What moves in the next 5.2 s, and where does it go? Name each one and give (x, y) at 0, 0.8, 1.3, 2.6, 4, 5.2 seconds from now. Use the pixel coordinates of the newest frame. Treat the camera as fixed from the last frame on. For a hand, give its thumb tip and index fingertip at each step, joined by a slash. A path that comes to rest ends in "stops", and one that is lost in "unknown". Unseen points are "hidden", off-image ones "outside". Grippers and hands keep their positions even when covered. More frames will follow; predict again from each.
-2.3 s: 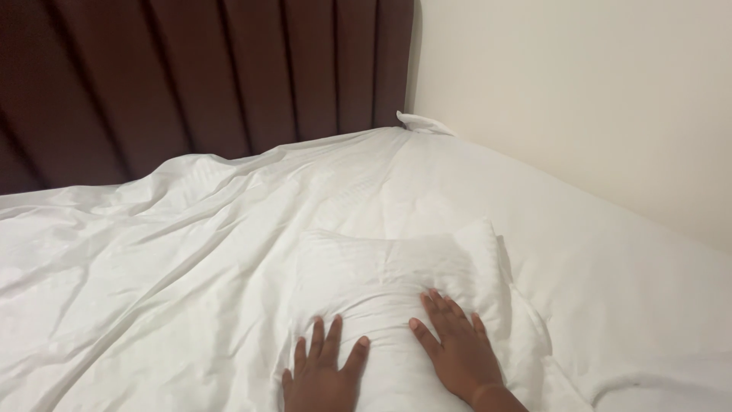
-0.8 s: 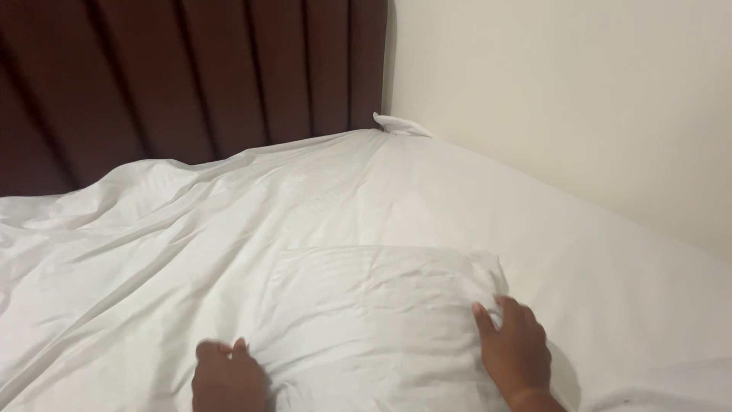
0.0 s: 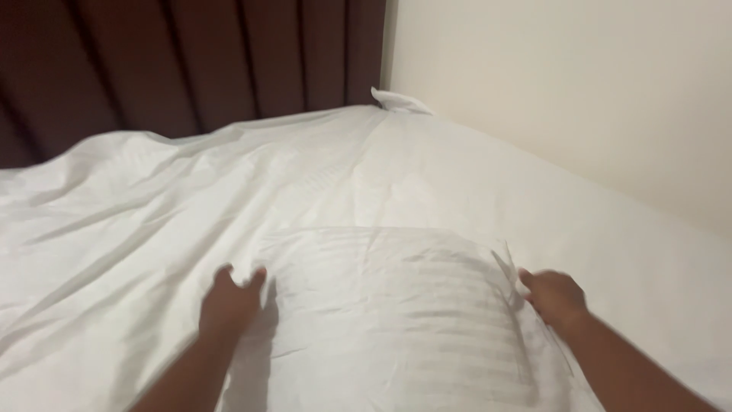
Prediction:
white pillow in striped pillowcase: (389, 338) (405, 319) (381, 349) (388, 352) (393, 306) (387, 350)
left hand: (263, 267)/(228, 266) (342, 270)/(338, 245) (249, 371)/(241, 333) (270, 387)/(253, 350) (388, 269)/(360, 241) (382, 382)/(375, 344)
right hand: (524, 274)/(530, 293) (445, 265)/(446, 242) (507, 350)/(518, 329) (505, 367)/(519, 335) (401, 269)/(412, 246) (398, 364)/(403, 333)

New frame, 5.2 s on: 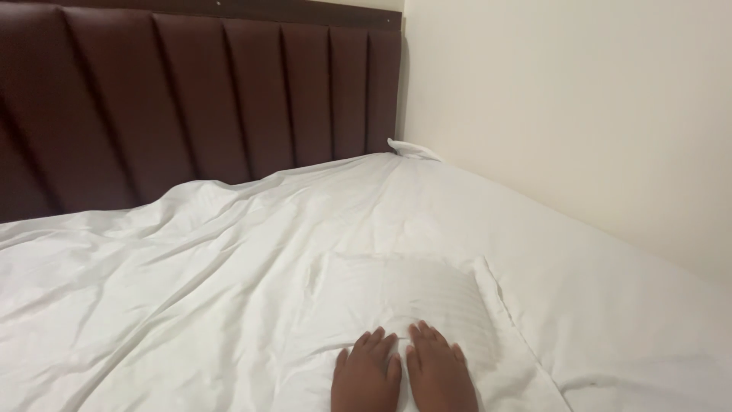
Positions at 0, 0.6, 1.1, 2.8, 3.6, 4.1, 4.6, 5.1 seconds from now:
white pillow in striped pillowcase: (400, 338) (405, 353) (410, 357) (415, 409) (407, 391) (410, 378) (409, 373) (400, 376)
left hand: (396, 355)/(391, 332) (379, 378)/(334, 358) outside/(335, 387) outside outside outside outside outside
right hand: (408, 348)/(412, 329) (457, 395)/(457, 367) (482, 400)/(499, 379) unknown

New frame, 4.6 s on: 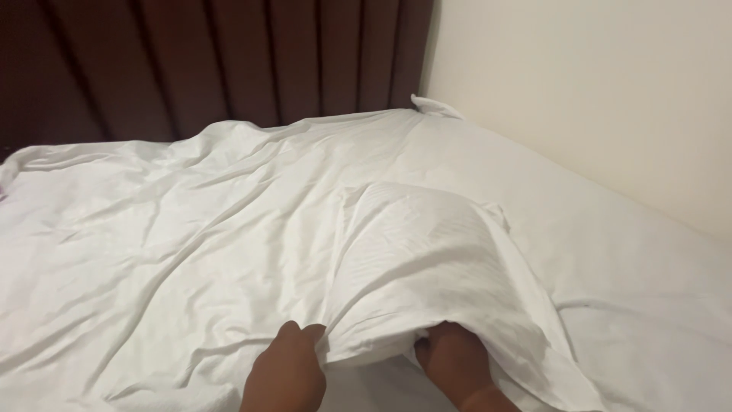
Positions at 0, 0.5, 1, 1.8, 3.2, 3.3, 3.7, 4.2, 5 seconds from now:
white pillow in striped pillowcase: (426, 275) (418, 278) (425, 274) (435, 275) (449, 289) (435, 288) (445, 283) stops
left hand: (302, 356)/(319, 328) (298, 368)/(315, 318) (295, 379)/(330, 318) (355, 356)/(384, 287) unknown
right hand: (417, 346)/(419, 327) (383, 386)/(387, 340) (371, 338)/(362, 323) (419, 376)/(401, 334) outside/(501, 367) outside/(499, 395) (506, 378)/(509, 382) (499, 347)/(515, 351) outside/(371, 405)

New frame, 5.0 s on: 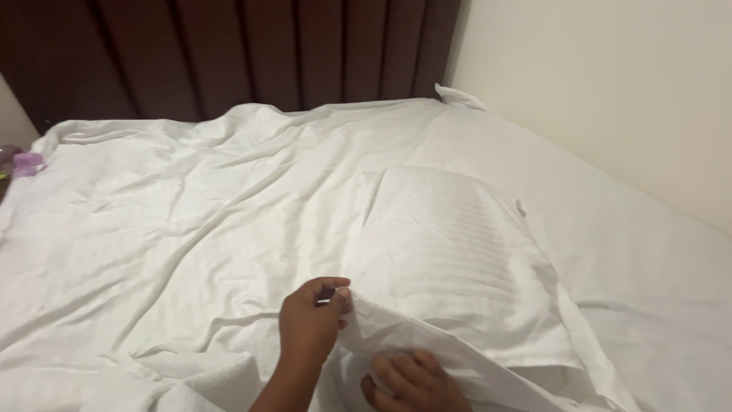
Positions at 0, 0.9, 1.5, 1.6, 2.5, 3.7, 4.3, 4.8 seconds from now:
white pillow in striped pillowcase: (452, 269) (438, 260) (443, 259) (443, 258) (447, 258) (437, 257) (437, 259) (436, 263)
left hand: (344, 290)/(345, 286) (345, 334)/(340, 312) (352, 328)/(337, 283) (352, 325)/(343, 285) (378, 302)/(358, 327) (388, 312)/(387, 317) (392, 325)/(389, 328) (351, 307)/(348, 294)
right hand: (380, 391)/(374, 383) (389, 327)/(390, 322) (402, 322)/(399, 318) (406, 320)/(403, 321) (412, 315)/(409, 319) (377, 357)/(359, 347) (367, 380)/(349, 362) (368, 363)/(350, 369)

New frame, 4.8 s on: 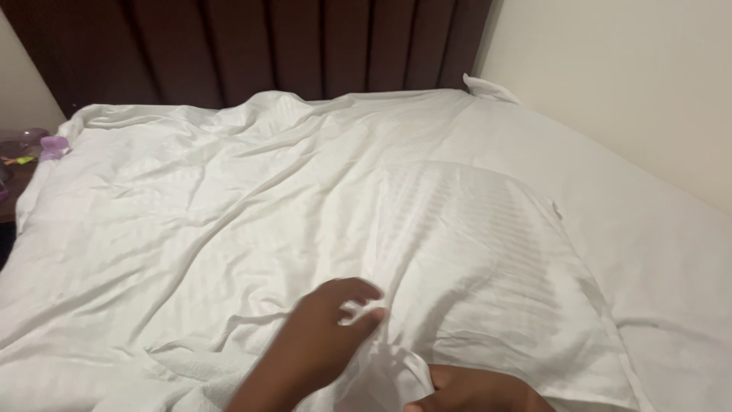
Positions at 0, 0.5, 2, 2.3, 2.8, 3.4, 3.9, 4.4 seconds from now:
white pillow in striped pillowcase: (483, 272) (469, 271) (466, 277) (464, 281) (466, 277) (465, 266) (473, 260) (484, 264)
left hand: (385, 318)/(379, 301) (366, 342)/(345, 326) (364, 343)/(340, 323) (361, 339)/(330, 320) (362, 404)/(343, 347) (341, 341)/(334, 303) (409, 358)/(415, 339) (457, 361)/(446, 338)
right hand: (405, 384)/(381, 386) (371, 357)/(392, 364) (373, 367)/(381, 366) (374, 338)/(385, 345) (364, 339)/(378, 338) (417, 360)/(420, 344) (444, 322)/(447, 327) (511, 314)/(496, 310)

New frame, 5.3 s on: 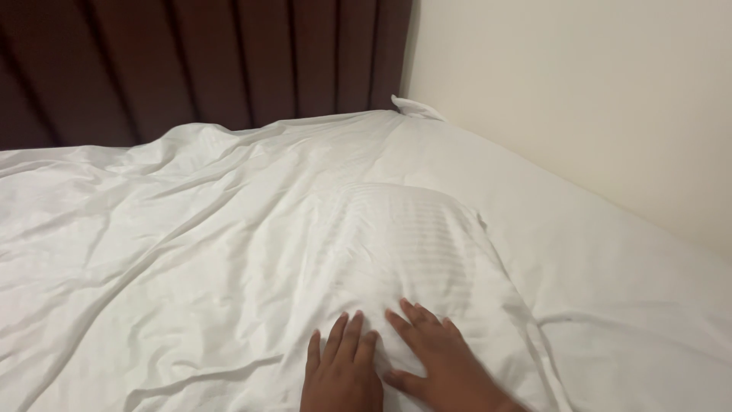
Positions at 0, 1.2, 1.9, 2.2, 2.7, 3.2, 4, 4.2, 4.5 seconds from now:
white pillow in striped pillowcase: (403, 286) (441, 309) (444, 301) (423, 269) (415, 242) (416, 250) (411, 260) (415, 266) (418, 268)
left hand: (370, 364)/(374, 334) outside/(466, 404) (457, 354)/(447, 312) (434, 304)/(429, 272) (425, 269)/(421, 243) (410, 236)/(406, 222) (417, 272)/(406, 242) (418, 290)/(405, 257) (450, 331)/(437, 317)
right hand: (388, 374)/(385, 312) outside (459, 337)/(469, 303) (438, 292)/(448, 268) (431, 264)/(440, 242) (412, 230)/(412, 218) (450, 283)/(464, 260) (473, 305)/(493, 288) (495, 314)/(510, 325)

